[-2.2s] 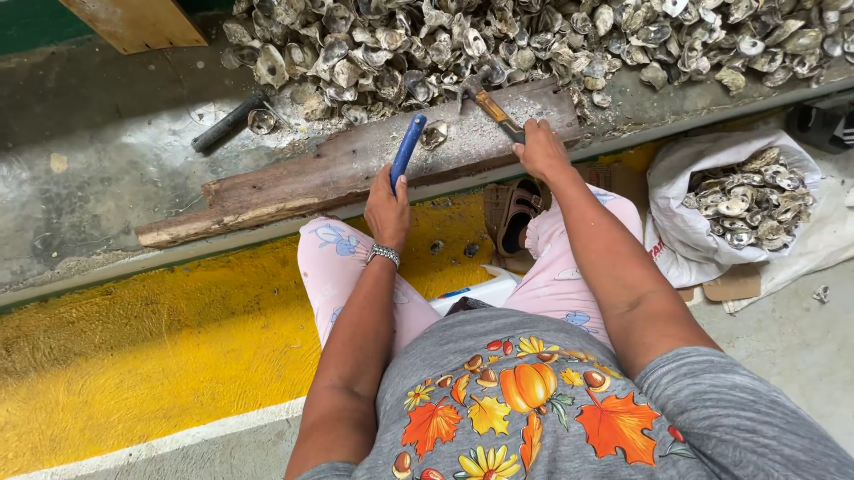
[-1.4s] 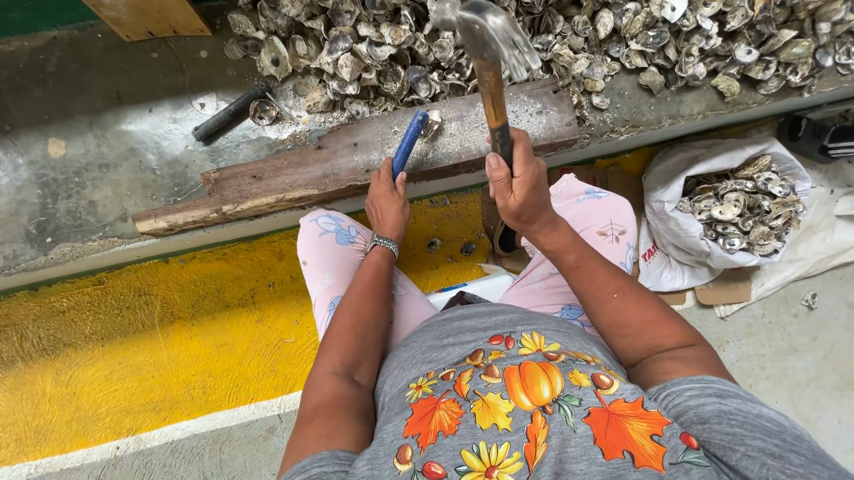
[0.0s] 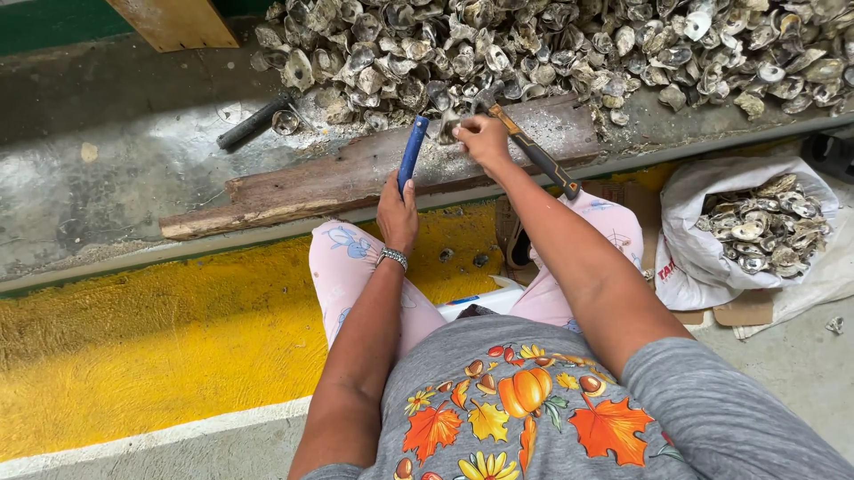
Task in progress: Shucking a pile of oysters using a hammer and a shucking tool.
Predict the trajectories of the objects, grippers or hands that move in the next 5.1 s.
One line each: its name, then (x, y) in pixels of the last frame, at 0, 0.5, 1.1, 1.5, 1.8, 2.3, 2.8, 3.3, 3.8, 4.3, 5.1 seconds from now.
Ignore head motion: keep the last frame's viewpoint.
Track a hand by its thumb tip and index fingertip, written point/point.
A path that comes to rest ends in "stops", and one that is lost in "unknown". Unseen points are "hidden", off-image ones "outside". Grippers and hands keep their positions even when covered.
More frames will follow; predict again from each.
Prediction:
small oyster shell: (450, 131) (530, 132) hidden hidden hidden hidden hidden hidden hidden hidden hidden
pale oyster shell: hidden hidden hidden hidden hidden hidden hidden (536, 3) (497, 109) (459, 126) (442, 154)
right hand: (458, 132)/(460, 129) (538, 137)/(539, 127) (629, 238)/(627, 239) (636, 131)/(635, 124) (554, 140)/(553, 126) (525, 164)/(524, 159) (527, 44)/(525, 25) (528, 26)/outside (484, 141)/(489, 125) (472, 140)/(467, 138) (523, 154)/(536, 147)

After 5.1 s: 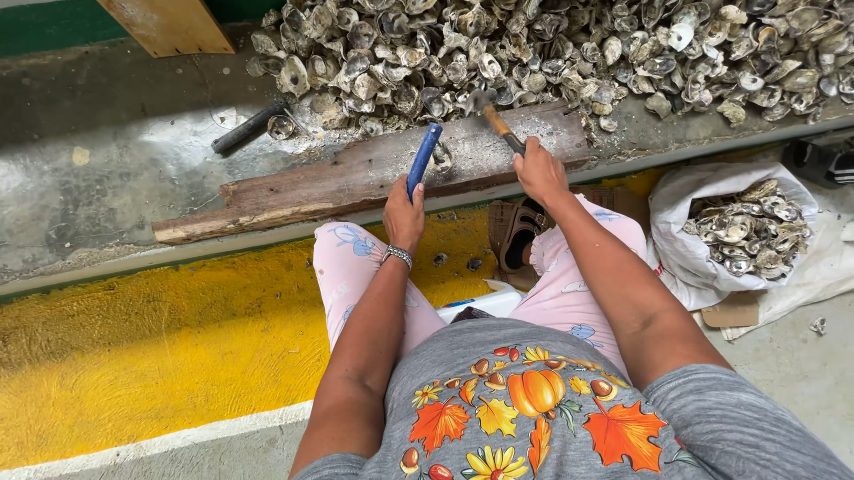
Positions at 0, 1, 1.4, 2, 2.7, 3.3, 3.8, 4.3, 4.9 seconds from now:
claw hammer with orange and black handle: (511, 139) (509, 141) (529, 135) (538, 137) stops
blue-handled shucking tool: (422, 160) (420, 157) (436, 163) (436, 159) (441, 158) (422, 159) (408, 157) (397, 155) (400, 156)
pale oyster shell: (440, 156) (440, 156) (449, 156) (455, 154) (469, 152) (736, 164) hidden hidden hidden
left hand: (418, 184)/(406, 177) (419, 184)/(409, 175) (429, 188)/(419, 173) (431, 187)/(422, 171) (433, 188)/(425, 167) (417, 187)/(406, 171) (408, 185)/(395, 171) stops
right hand: (516, 156)/(529, 149) (512, 159)/(520, 158) (500, 148)/(518, 130) (452, 160)/(448, 162) (474, 151)/(470, 162) (720, 174)/(708, 168) (617, 185)/(609, 188) (520, 170)/(516, 166) (525, 125)/(520, 123)

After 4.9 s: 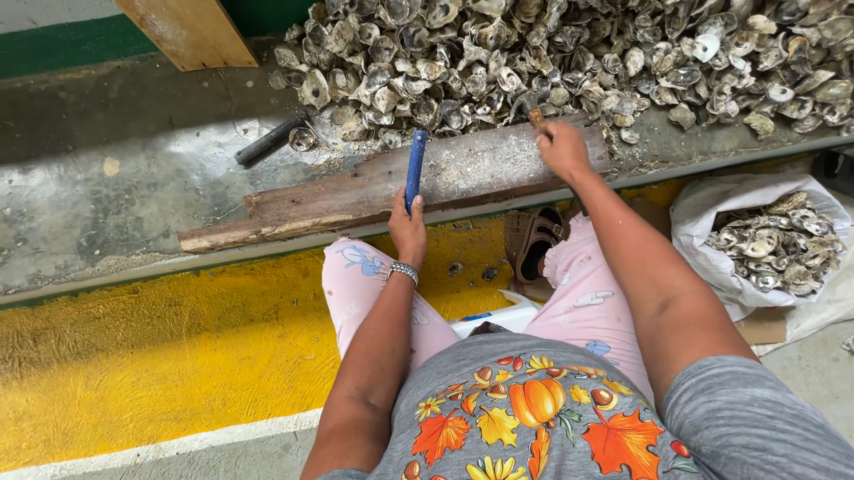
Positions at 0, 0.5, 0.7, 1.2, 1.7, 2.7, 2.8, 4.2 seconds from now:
claw hammer with orange and black handle: (550, 147) (550, 147) (550, 147) (550, 147) (550, 147) (550, 147) (550, 147) (496, 187)
blue-handled shucking tool: (415, 169) (418, 167) (420, 166) (421, 167) (421, 168) (421, 165) (428, 168) (445, 178)
round dark-centered oyster shell: hidden hidden hidden hidden (513, 64) (468, 147) (463, 153) (463, 153)
left hand: (419, 195)/(406, 185) (422, 195)/(408, 185) (424, 194)/(410, 184) (425, 194)/(411, 185) (425, 195)/(411, 185) (424, 192)/(413, 183) (426, 193)/(417, 185) (437, 200)/(428, 189)
right hand: (542, 138)/(537, 136) (554, 65)/(551, 53) (517, 45)/(511, 12) (535, 50)/(545, 30) (512, 72)/(508, 63) (487, 173)/(485, 159) (527, 170)/(533, 153) (509, 221)/(520, 218)

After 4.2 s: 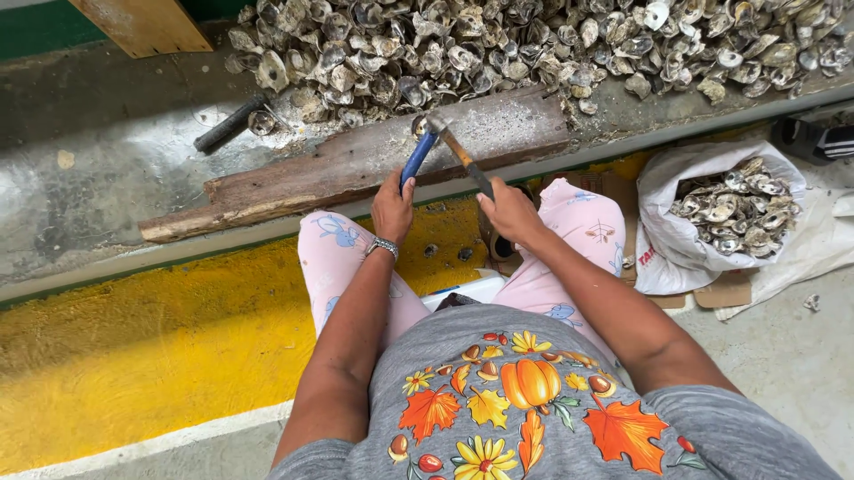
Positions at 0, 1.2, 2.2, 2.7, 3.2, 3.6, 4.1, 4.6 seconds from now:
claw hammer with orange and black handle: (466, 160) (519, 100) (515, 118) stops
blue-handled shucking tool: (416, 157) (423, 158) (405, 144) (378, 142) (373, 145) (367, 148) (370, 148) (376, 148)
round dark-centered oyster shell: (423, 128) (434, 120) (467, 136) (487, 134) (729, 170) hidden hidden hidden
left hand: (410, 179)/(400, 169) (416, 187)/(404, 169) (403, 175)/(389, 156) (385, 171)/(371, 160) (381, 174)/(367, 164) (378, 173)/(366, 168) (380, 173)/(368, 168) (384, 172)/(374, 167)
right hand: (481, 194)/(492, 191) (518, 125)/(532, 123) (472, 131)/(478, 134) (497, 134)/(499, 124) (686, 221)/(687, 224) (602, 195)/(598, 199) (506, 111)/(502, 108) (471, 49)/(465, 35)

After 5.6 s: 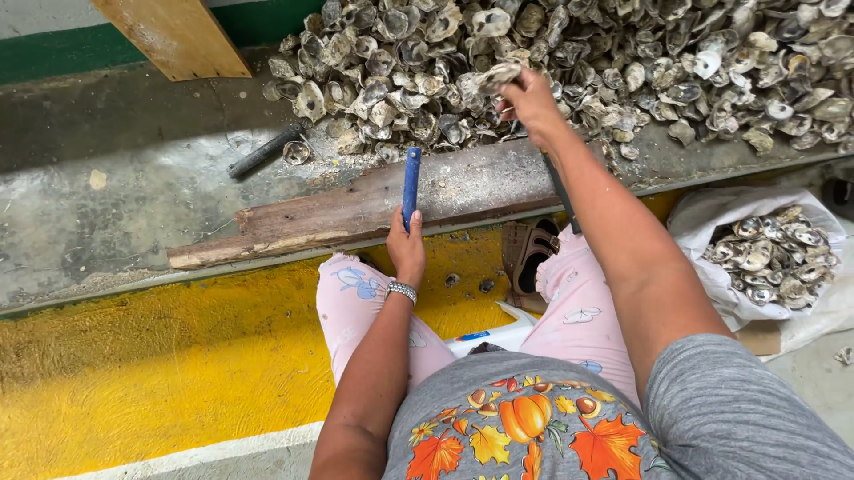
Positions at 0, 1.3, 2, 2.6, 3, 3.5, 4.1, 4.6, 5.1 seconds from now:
claw hammer with orange and black handle: (554, 173) (554, 173) (554, 173) (552, 167) (548, 162) (505, 195) (500, 211) stops
blue-handled shucking tool: (410, 188) (412, 189) (387, 183) stops
rough elongated oyster shell: (495, 80) (474, 186) (474, 191) (461, 183) (443, 200) (444, 202) (454, 189) stops
left hand: (417, 211)/(406, 204) (419, 212)/(410, 206) (435, 186)/(450, 191) (449, 186)/(452, 180) (441, 190)/(437, 183) (460, 213)/(427, 201) (465, 206)/(441, 174) (455, 206)/(448, 186) (460, 205)/(448, 194)
right hand: (502, 87)/(497, 75) (480, 183)/(470, 184) (479, 184)/(471, 177) (525, 166)/(540, 139) (541, 160)/(549, 151) (497, 181)/(497, 178) (487, 200)/(494, 199) (486, 198)/(496, 201) (483, 196)/(491, 196)

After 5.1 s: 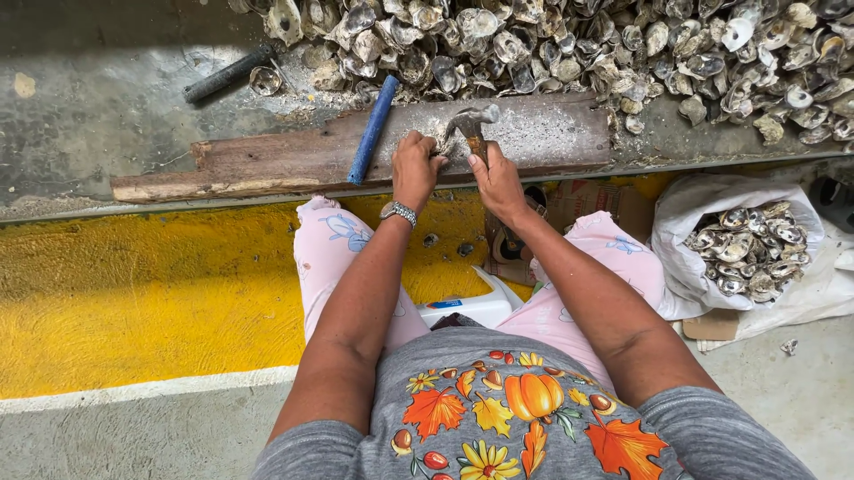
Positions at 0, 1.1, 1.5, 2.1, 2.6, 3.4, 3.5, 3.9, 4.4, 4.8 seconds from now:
claw hammer with orange and black handle: (487, 167) (490, 163) (493, 162) (535, 135) (535, 143) (535, 143) (535, 143) (534, 143) (529, 159) (519, 210)
blue-handled shucking tool: (372, 129) (372, 129) (372, 129) (372, 129) (372, 129) (372, 129) (372, 129) (371, 119) (406, 156) (420, 148)
left hand: (445, 162)/(434, 149) (442, 160)/(432, 151) (441, 157)/(430, 151) (439, 151)/(433, 147) (419, 154)/(423, 151) (419, 144)/(431, 131) (403, 135)/(408, 116) (370, 147)/(357, 138) (396, 174)/(387, 166) (412, 165)/(402, 156)
right hand: (470, 154)/(479, 155) (472, 147)/(474, 143) (475, 142)/(479, 143) (510, 127)/(525, 109) (452, 162)/(459, 140) (473, 125)/(468, 115) (476, 125)/(474, 112) (513, 140)/(534, 121) (522, 138)/(524, 147) (515, 196)/(505, 198)

